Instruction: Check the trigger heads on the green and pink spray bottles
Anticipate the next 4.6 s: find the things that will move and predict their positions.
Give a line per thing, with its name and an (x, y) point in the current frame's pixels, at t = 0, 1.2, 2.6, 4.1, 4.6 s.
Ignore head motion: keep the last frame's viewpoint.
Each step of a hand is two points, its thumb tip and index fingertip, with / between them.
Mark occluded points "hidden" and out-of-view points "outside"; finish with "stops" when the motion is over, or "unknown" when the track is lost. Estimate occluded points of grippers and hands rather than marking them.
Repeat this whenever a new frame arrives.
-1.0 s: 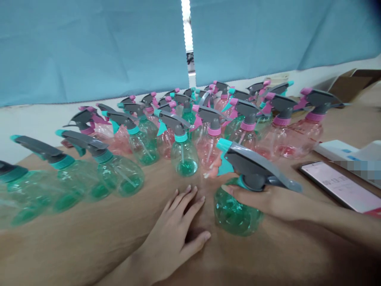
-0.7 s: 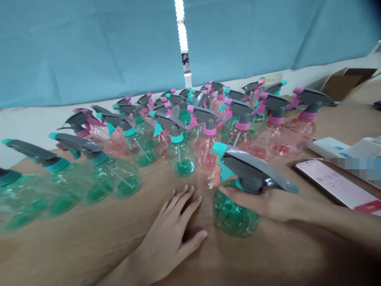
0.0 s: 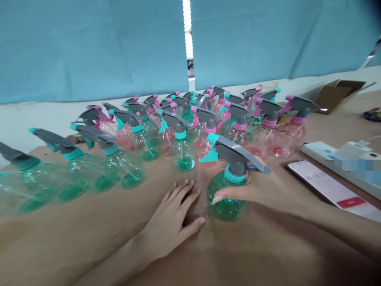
green spray bottle: (231, 186) (152, 165) (152, 153) stops
green spray bottle: (183, 146) (183, 146) (183, 146) (232, 210) (233, 200)
left hand: (202, 219)/(201, 190) (151, 234)/(160, 220) (148, 233)/(160, 220) (242, 247)/(235, 193) (238, 238)/(228, 183)
right hand: (212, 194)/(214, 170) (143, 171)/(158, 146) (180, 152)/(183, 149) (221, 215)/(212, 177) (216, 177)/(211, 174)

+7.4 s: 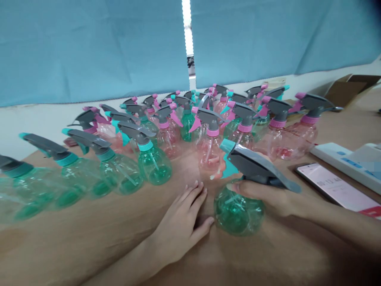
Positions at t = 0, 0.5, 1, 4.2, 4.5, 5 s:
right hand: (234, 187)/(246, 182) (222, 181)/(221, 181) (216, 183)/(212, 184) (229, 186)/(202, 165) (228, 189)/(204, 174) (231, 190)/(209, 178)

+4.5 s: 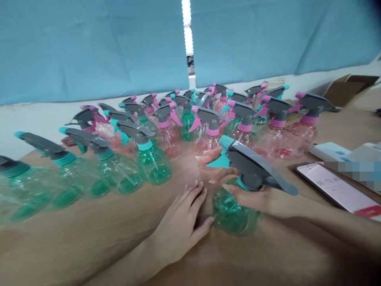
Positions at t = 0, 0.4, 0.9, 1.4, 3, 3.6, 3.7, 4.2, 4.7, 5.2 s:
right hand: (229, 189)/(204, 173) (231, 190)/(209, 177) (232, 189)/(224, 190) unknown

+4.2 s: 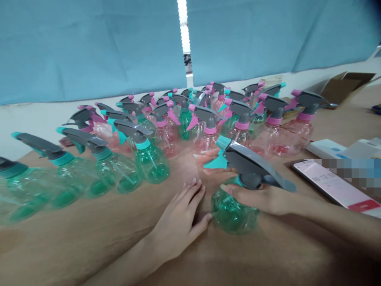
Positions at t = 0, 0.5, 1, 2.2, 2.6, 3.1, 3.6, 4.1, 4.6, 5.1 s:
green spray bottle: (241, 196) (239, 195) (237, 194) (180, 152) (179, 150) stops
pink spray bottle: (208, 141) (208, 141) (208, 141) (208, 141) (208, 141) (208, 141) (209, 143) (217, 155) (240, 203) (256, 212)
left hand: (209, 216)/(206, 190) (208, 216)/(207, 189) (206, 217)/(202, 191) (173, 222)/(178, 207) (174, 223)/(178, 206) (174, 220)/(178, 204) (179, 216)/(184, 200) (197, 210)/(197, 187) (247, 238)/(231, 182) (263, 255)/(248, 186)

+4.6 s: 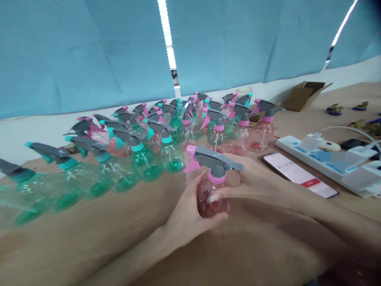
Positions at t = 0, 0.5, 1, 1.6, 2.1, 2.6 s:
pink spray bottle: (214, 187) (223, 189) (220, 177) (218, 174) (216, 174) (210, 170)
left hand: (223, 214)/(210, 173) (232, 223)/(222, 175) (199, 215)/(198, 184) (200, 215)/(199, 188) (198, 207)/(200, 188) (198, 207)/(199, 189)
right hand: (213, 194)/(211, 177) (202, 181)/(199, 171) (206, 158)/(211, 167) (204, 163)/(211, 165) (207, 167)/(203, 168) (202, 166)/(192, 163)

